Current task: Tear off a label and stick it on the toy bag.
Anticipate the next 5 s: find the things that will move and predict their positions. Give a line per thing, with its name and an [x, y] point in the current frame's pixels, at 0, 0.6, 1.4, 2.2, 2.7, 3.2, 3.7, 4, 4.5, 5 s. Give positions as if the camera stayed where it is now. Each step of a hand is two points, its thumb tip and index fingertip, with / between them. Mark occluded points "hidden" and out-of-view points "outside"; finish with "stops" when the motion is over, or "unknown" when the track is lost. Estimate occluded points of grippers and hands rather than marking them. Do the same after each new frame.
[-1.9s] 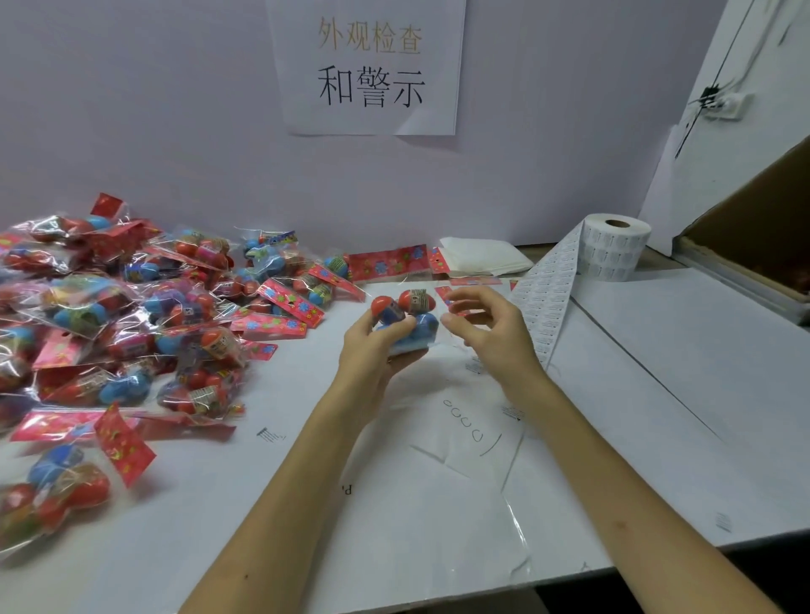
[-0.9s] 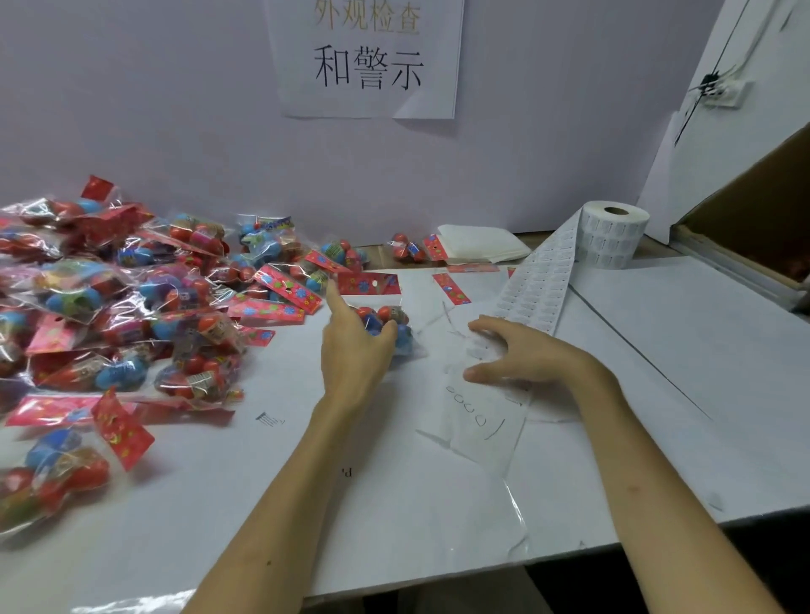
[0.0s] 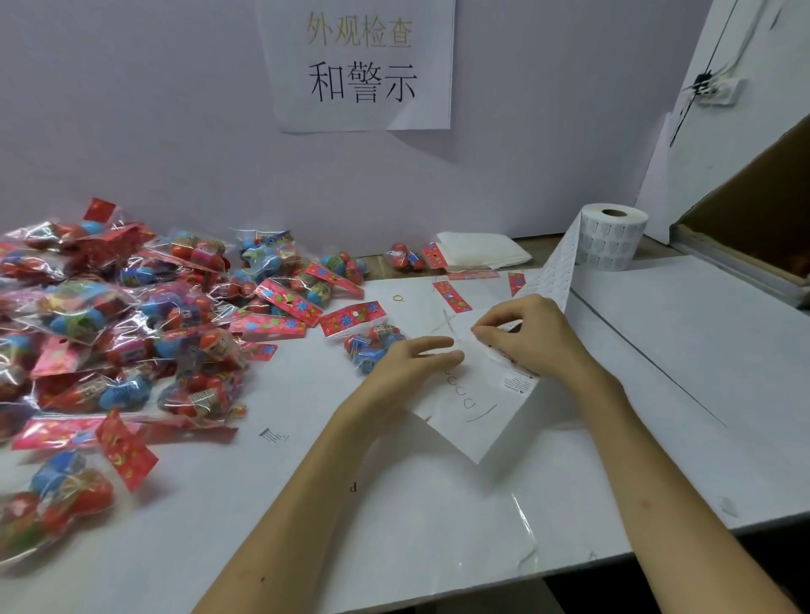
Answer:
clear bag of red and blue toy eggs: [372, 342] [372, 342] [372, 342] [372, 342] [372, 342] [372, 342] [381, 343] [392, 348] [419, 341] [425, 343]
white label strip from a roll: [515, 348] [503, 353] [504, 357] [503, 352] [503, 357] [495, 351] [512, 372] stops
small white label: hidden [479, 367] [467, 342] [460, 336] [462, 342] [463, 330] [446, 317] [454, 319] [476, 311] [470, 322]
left hand: [461, 353]/[456, 338] [454, 382]/[476, 366] [446, 381]/[466, 349] [440, 375]/[460, 324] [439, 381]/[463, 341] [426, 369]/[449, 336] [360, 328]/[322, 320] [376, 334]/[352, 332] [407, 335]/[375, 315] [387, 327]/[392, 314]
right hand: [477, 329]/[472, 330] [460, 342]/[456, 348] [485, 345]/[457, 326] [470, 335]/[458, 319] [466, 340]/[464, 342] [477, 317]/[462, 331] [467, 305]/[448, 314] [455, 329]/[454, 317] [472, 317]/[476, 292] [468, 324]/[469, 318]

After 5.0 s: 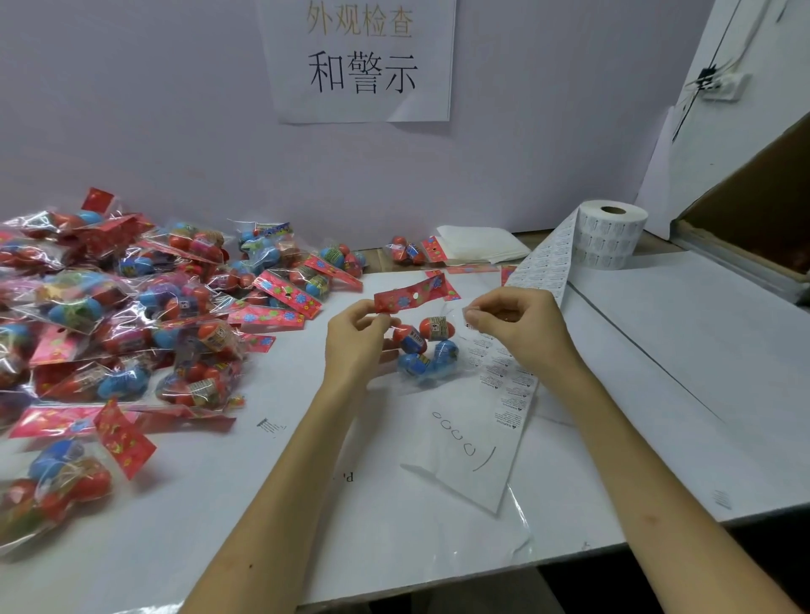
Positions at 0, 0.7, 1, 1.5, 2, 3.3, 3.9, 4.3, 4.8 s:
clear bag of red and blue toy eggs: [423, 335] [393, 335] [386, 338] [433, 294] [410, 297] [395, 295] [394, 295] [404, 299] [417, 307]
small white label: [468, 315] [480, 291] [485, 280] [494, 263] [473, 269] [429, 294] [428, 297] [439, 305] [452, 318]
left hand: [386, 319]/[391, 307] [363, 297]/[380, 290] [375, 301]/[404, 293] [381, 271]/[432, 290] [420, 303]/[419, 296] [419, 296]/[409, 284] [418, 298]/[404, 288] [430, 306]/[418, 292] [447, 319]/[440, 302]
right hand: [466, 316]/[467, 311] [460, 301]/[471, 261] [421, 333]/[437, 285] [461, 297]/[496, 252] [511, 260]/[475, 263] [483, 271]/[429, 287] [476, 273]/[430, 284] [456, 290]/[451, 280] [458, 294]/[447, 306]

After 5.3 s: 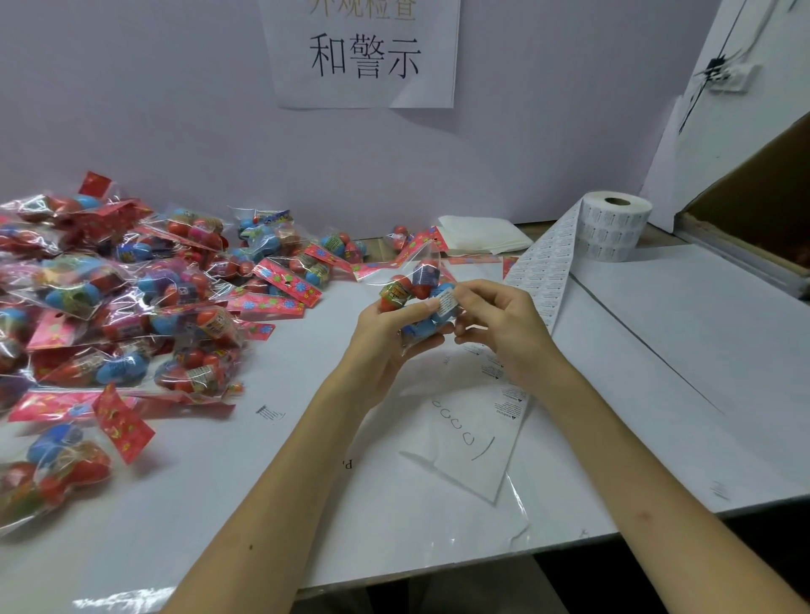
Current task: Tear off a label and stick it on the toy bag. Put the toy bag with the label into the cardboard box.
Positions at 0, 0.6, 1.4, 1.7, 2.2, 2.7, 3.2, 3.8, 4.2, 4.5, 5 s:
clear bag of red and blue toy eggs: [414, 295] [410, 295] [419, 295] [422, 297] [420, 295] [416, 299] [411, 300] [444, 313] [445, 312] [429, 329] [546, 220]
left hand: [438, 300]/[434, 289] [432, 303]/[428, 295] [439, 301]/[435, 294] [454, 313]/[444, 293] [445, 305]/[438, 293] [432, 313]/[432, 302] [426, 310]/[423, 300] [439, 322]/[432, 265] [429, 315]/[421, 297] [409, 342]/[414, 299] [379, 298]/[382, 286]
right hand: [456, 289]/[441, 296] [426, 324]/[437, 297] [442, 298]/[447, 304] [454, 294]/[455, 309] [458, 289]/[452, 300] [451, 296]/[447, 305] [450, 312]/[440, 302] [464, 300]/[456, 298] [466, 297]/[462, 296] [460, 312]/[455, 299] [565, 223]/[557, 225]

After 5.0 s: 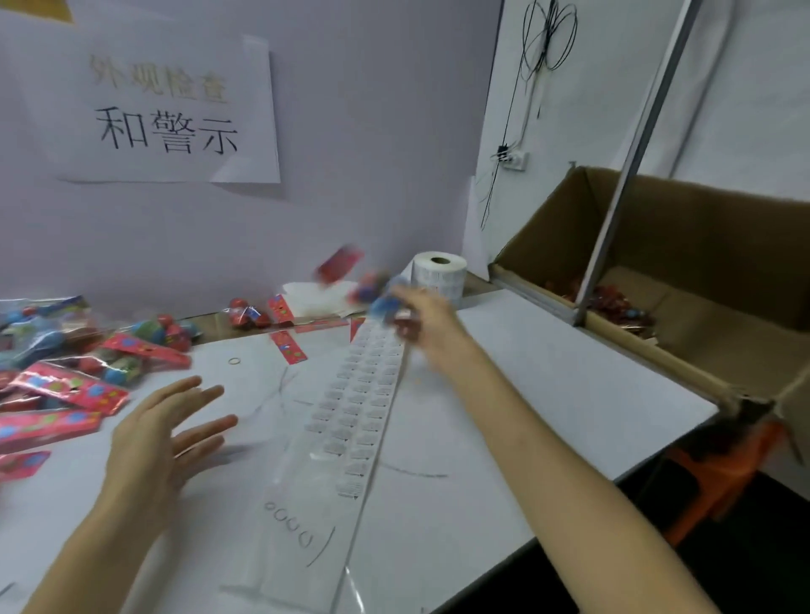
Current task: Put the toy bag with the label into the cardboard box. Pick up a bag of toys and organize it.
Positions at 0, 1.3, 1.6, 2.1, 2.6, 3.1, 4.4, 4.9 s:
clear bag of multicolored toy eggs: outside outside outside outside [226, 437] [234, 432] [240, 417] [229, 424]
clear bag of toy eggs with red header: hidden hidden hidden outside outside [11, 498] stops
clear bag of toy eggs with red header: hidden hidden hidden outside [88, 388] [88, 398] stops
left hand: [197, 393]/[204, 376] [100, 359]/[39, 315] outside [103, 434]/[39, 409] [221, 370]/[237, 357] [235, 460]/[221, 397] [236, 438]/[231, 451] [235, 433]/[241, 441]
right hand: [387, 291]/[382, 292] [294, 416]/[286, 410] [292, 417]/[284, 411] [294, 416]/[283, 412] [307, 415]/[286, 408] [270, 426]/[275, 410] [237, 444]/[233, 397] [232, 425]/[232, 406]

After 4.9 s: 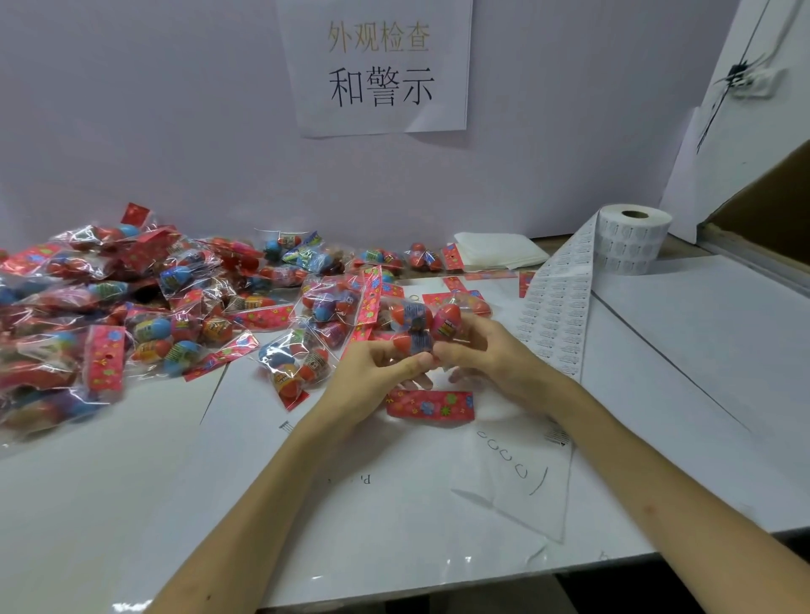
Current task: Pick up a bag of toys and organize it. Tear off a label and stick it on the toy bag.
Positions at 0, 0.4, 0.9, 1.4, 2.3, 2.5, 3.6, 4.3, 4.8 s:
white label strip from a roll: [547, 349] [547, 349] [547, 349] [547, 349] [547, 349] [547, 349] [537, 372] [545, 373] [557, 373]
clear bag of multicolored toy eggs: [427, 344] [435, 353] [433, 353] [433, 356] [426, 331] [410, 319] [415, 341] [458, 361] [478, 392]
left hand: [430, 353]/[433, 361] [444, 360]/[441, 362] [438, 369]/[436, 354] [406, 358]/[420, 320] [425, 344]/[430, 346] [403, 321]/[416, 333] [397, 323]/[420, 335] [437, 338]/[460, 346] [450, 376]/[466, 385]
right hand: [430, 345]/[426, 330] [444, 330]/[437, 330] [455, 301]/[435, 319] [437, 332]/[417, 336] [450, 319]/[432, 327] [480, 310]/[467, 303] [548, 448]/[534, 413] [549, 428]/[537, 411] [548, 430]/[537, 420]

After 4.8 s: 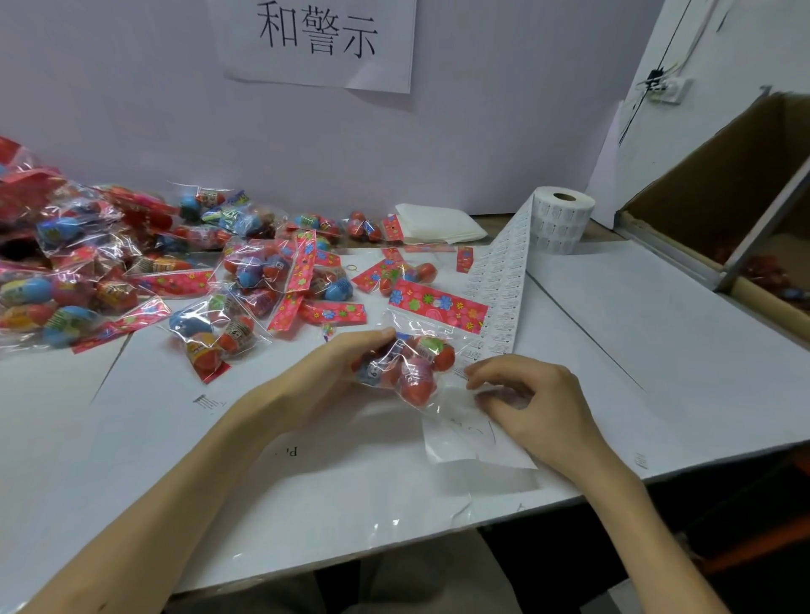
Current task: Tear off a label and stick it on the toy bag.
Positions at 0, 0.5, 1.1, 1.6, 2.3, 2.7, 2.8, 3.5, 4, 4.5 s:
white label strip from a roll: [487, 335] [471, 312] stops
clear bag of multicolored toy eggs: [411, 358] [410, 355] [323, 266] [296, 271] [312, 287] [330, 285] [335, 285] [364, 283] [310, 285] [300, 280]
small white label: [463, 377] [468, 361] [413, 236] [382, 282] [388, 259] hidden hidden hidden [400, 240] [346, 273]
left hand: [385, 344]/[401, 353] [392, 335]/[407, 347] [312, 272]/[344, 279] [306, 279]/[322, 283] [291, 305]/[319, 281] unknown
right hand: [478, 396]/[468, 386] [528, 406]/[510, 403] [417, 237]/[421, 225] [379, 281]/[382, 273] [398, 265]/[394, 245] [330, 337]/[347, 286] [330, 342]/[340, 290] [396, 272]/[430, 242] [405, 267]/[401, 233] [392, 285]/[347, 266]

